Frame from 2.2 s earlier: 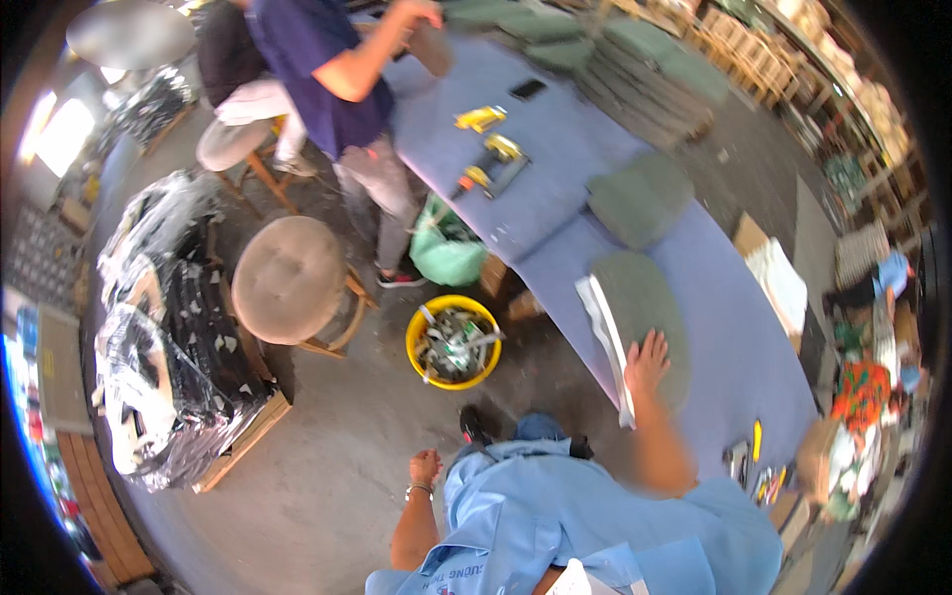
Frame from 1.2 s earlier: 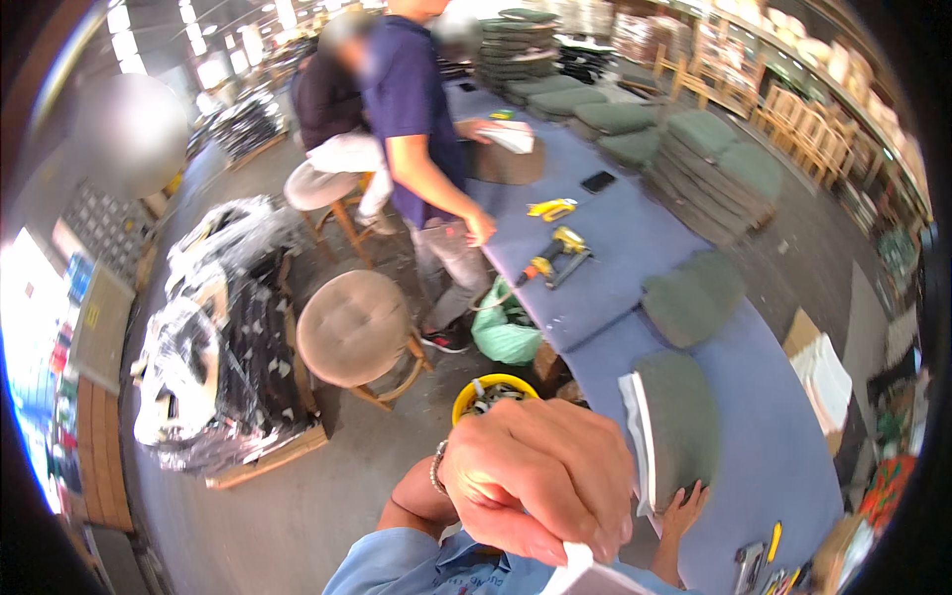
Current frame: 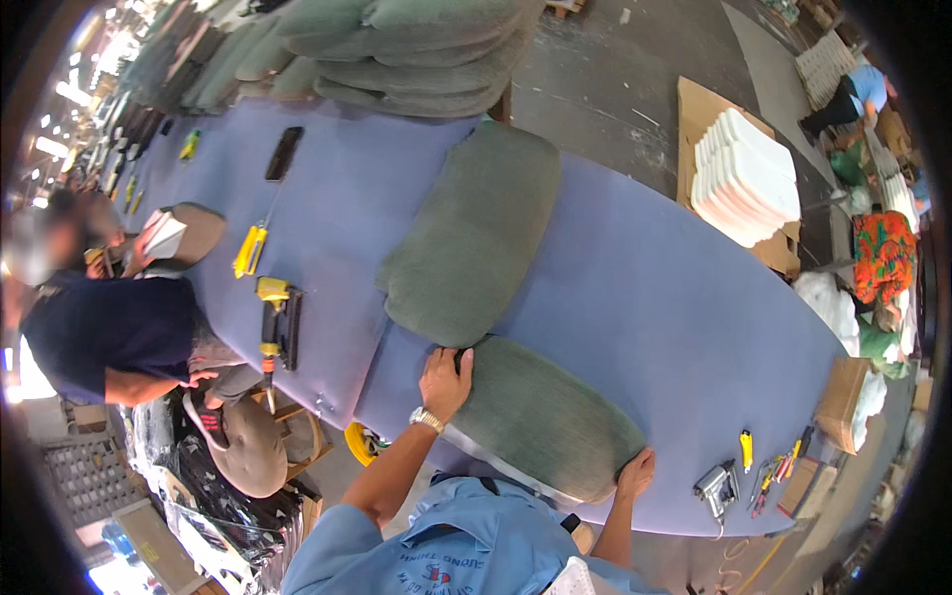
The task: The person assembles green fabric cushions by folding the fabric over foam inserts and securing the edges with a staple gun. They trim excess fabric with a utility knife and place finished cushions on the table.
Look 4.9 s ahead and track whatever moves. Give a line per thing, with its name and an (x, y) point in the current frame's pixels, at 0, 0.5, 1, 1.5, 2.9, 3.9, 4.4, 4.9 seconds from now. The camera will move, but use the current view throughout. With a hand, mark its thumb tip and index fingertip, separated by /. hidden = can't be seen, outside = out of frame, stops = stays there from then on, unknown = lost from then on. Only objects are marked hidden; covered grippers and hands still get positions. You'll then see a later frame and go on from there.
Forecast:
green fabric cushion: (543, 419) (612, 393) (602, 288) (568, 270) (567, 302) stops
green fabric cushion with open edge: (439, 18) (439, 18) (439, 18) (439, 18) (439, 18) outside (710, 442) (690, 439)
left hand: (472, 352)/(457, 351) (512, 445)/(538, 391) (510, 432)/(511, 397) (445, 302)/(441, 313) (383, 268)/(380, 276) (388, 254)/(387, 262) (425, 359)/(430, 359) (419, 487)/(423, 488)
right hand: (648, 443)/(640, 451) (771, 370)/(753, 343) (640, 353)/(623, 342) (584, 331)/(602, 325) (178, 208)/(205, 203) unknown

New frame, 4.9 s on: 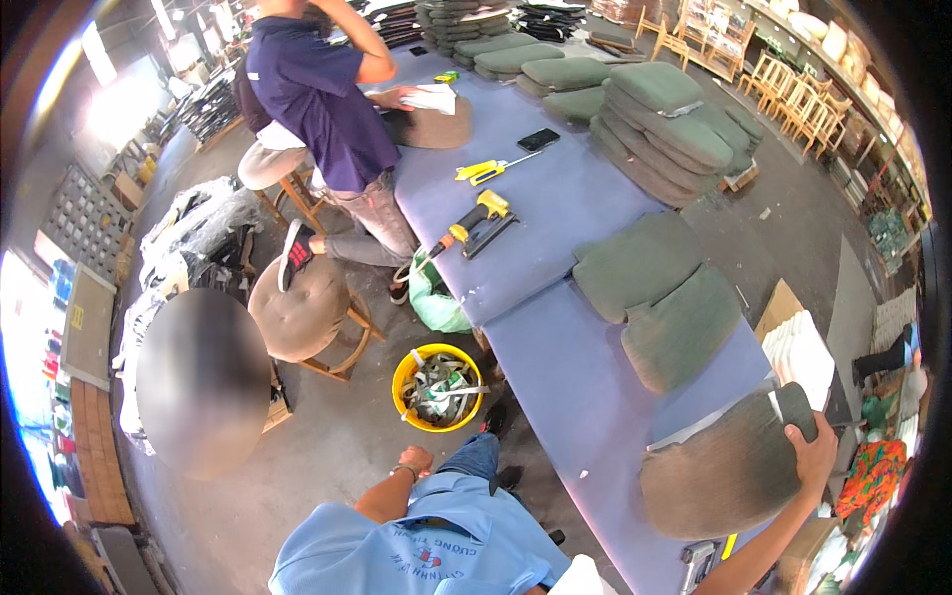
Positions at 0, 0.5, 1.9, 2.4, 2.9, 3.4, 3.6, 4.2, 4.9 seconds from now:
green fabric cushion with open edge: (724, 469) (718, 498) (650, 524) (663, 526) (673, 522) (681, 542) (677, 535) (685, 523) (713, 497)
left hand: (429, 452)/(427, 458) (447, 467)/(447, 465) (151, 592)/outside unknown
right hand: (791, 434)/(816, 415) (798, 456)/(817, 453) (689, 486)/(723, 482) (696, 480)/(716, 501) (717, 482)/(748, 473) (742, 511)/(756, 513) (747, 503)/(754, 510) (776, 521)/(783, 514) (823, 474)/(821, 476)

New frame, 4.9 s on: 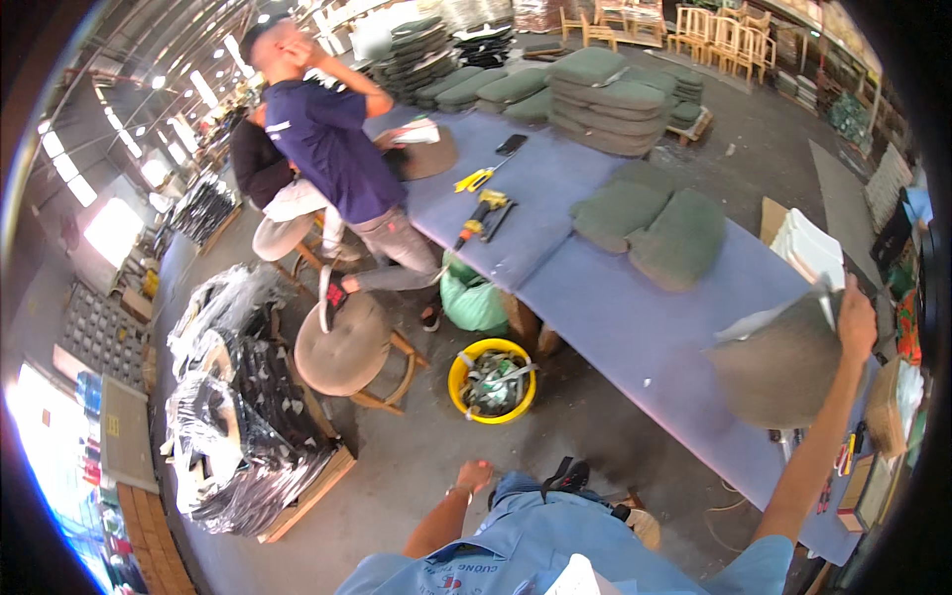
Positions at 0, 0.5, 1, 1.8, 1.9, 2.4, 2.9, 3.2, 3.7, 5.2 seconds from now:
green fabric cushion with open edge: (776, 361) (800, 359) (816, 358) (774, 364) (776, 367) (785, 356) (799, 356) (794, 346) (806, 361) (800, 353)
left hand: (497, 466)/(495, 470) (576, 425)/(573, 422) (511, 537)/(513, 540) (488, 558)/(495, 555) (463, 548)/(472, 541) outside (642, 565)/(707, 521) (767, 343)/(805, 357) (660, 272)/(656, 286) (620, 272)/(622, 289)
right hand: (857, 285)/(859, 295) (868, 265)/(869, 272) (873, 288)/(878, 290) (806, 282)/(819, 267) (800, 276)/(814, 267) (823, 257)/(826, 266) (854, 259)/(854, 279) (839, 270)/(848, 290) (862, 306)/(861, 321) (858, 294)/(859, 311)

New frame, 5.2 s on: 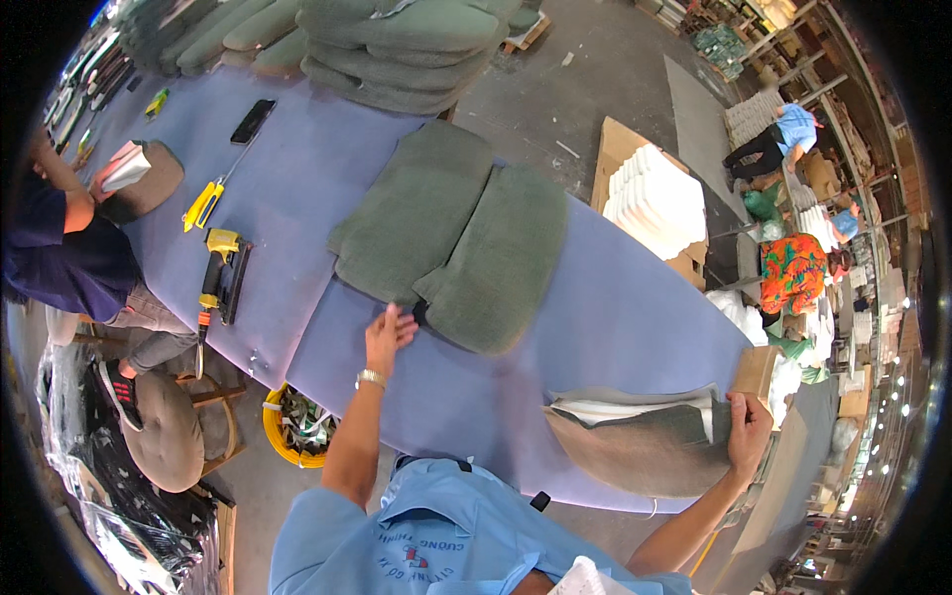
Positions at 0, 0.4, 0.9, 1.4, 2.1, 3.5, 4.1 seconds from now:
green fabric cushion with open edge: (647, 442) (651, 423) (614, 441) (592, 467) (638, 496) (626, 509) (610, 509)
left hand: (394, 306)/(403, 316) (456, 410)/(461, 413) (494, 402)/(523, 404) (599, 498)/(584, 468) (629, 505)/(643, 482) unknown
right hand: (739, 394)/(733, 398) (747, 368)/(744, 374) (729, 440)/(722, 443) (651, 422)/(636, 430) (660, 465)/(658, 452) (636, 508)/(635, 507) (627, 510)/(625, 509)

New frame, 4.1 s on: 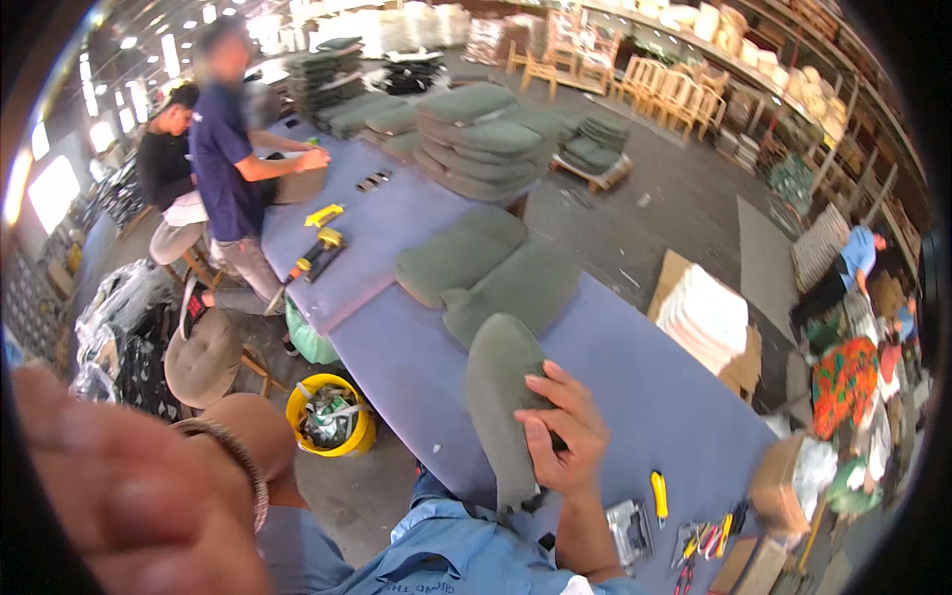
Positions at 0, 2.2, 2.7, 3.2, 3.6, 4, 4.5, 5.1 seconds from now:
green fabric cushion with open edge: (506, 405) (528, 436) (450, 399) (393, 443) (356, 419) (380, 410) (455, 414) (487, 421)
left hand: outside/(396, 533) (502, 378)/(505, 357) (392, 362)/(395, 344) (342, 440)/(342, 399) (358, 399)/(351, 354) (348, 396)/(348, 350) (416, 452)/(403, 418) (440, 480)/(433, 454)
right hand: (527, 420)/(525, 419) (583, 442)/(572, 385) (510, 418)/(512, 386) (361, 409)/(361, 401) (411, 378)/(394, 374) (470, 349)/(447, 352) (570, 356)/(542, 345) (569, 343)/(543, 364)

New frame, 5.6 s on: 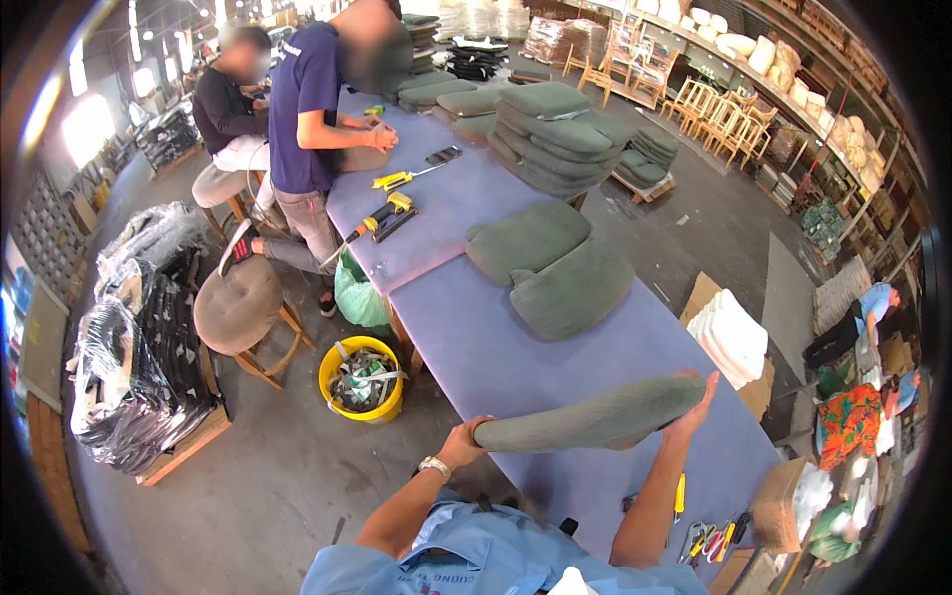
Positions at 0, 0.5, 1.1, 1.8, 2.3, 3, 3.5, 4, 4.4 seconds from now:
green fabric cushion with open edge: (592, 416) (537, 436) (597, 409) (607, 413) (584, 419) (557, 446) (550, 445) (550, 439) (562, 428)
left hand: (494, 449)/(493, 421) (594, 401)/(604, 344) (635, 359)/(624, 345) (656, 357)/(642, 344) (647, 323)/(624, 326) (542, 399)/(551, 397) (558, 398)/(530, 383) (539, 354)/(527, 344) (538, 348)/(536, 340)
right hand: (716, 378)/(685, 378) (590, 470)/(572, 468) (808, 495)/(775, 492) (821, 527)/(824, 512) (783, 443)/(756, 413) (597, 404)/(586, 387) (556, 367)/(564, 347) (541, 336)/(543, 334) (552, 339)/(549, 341)

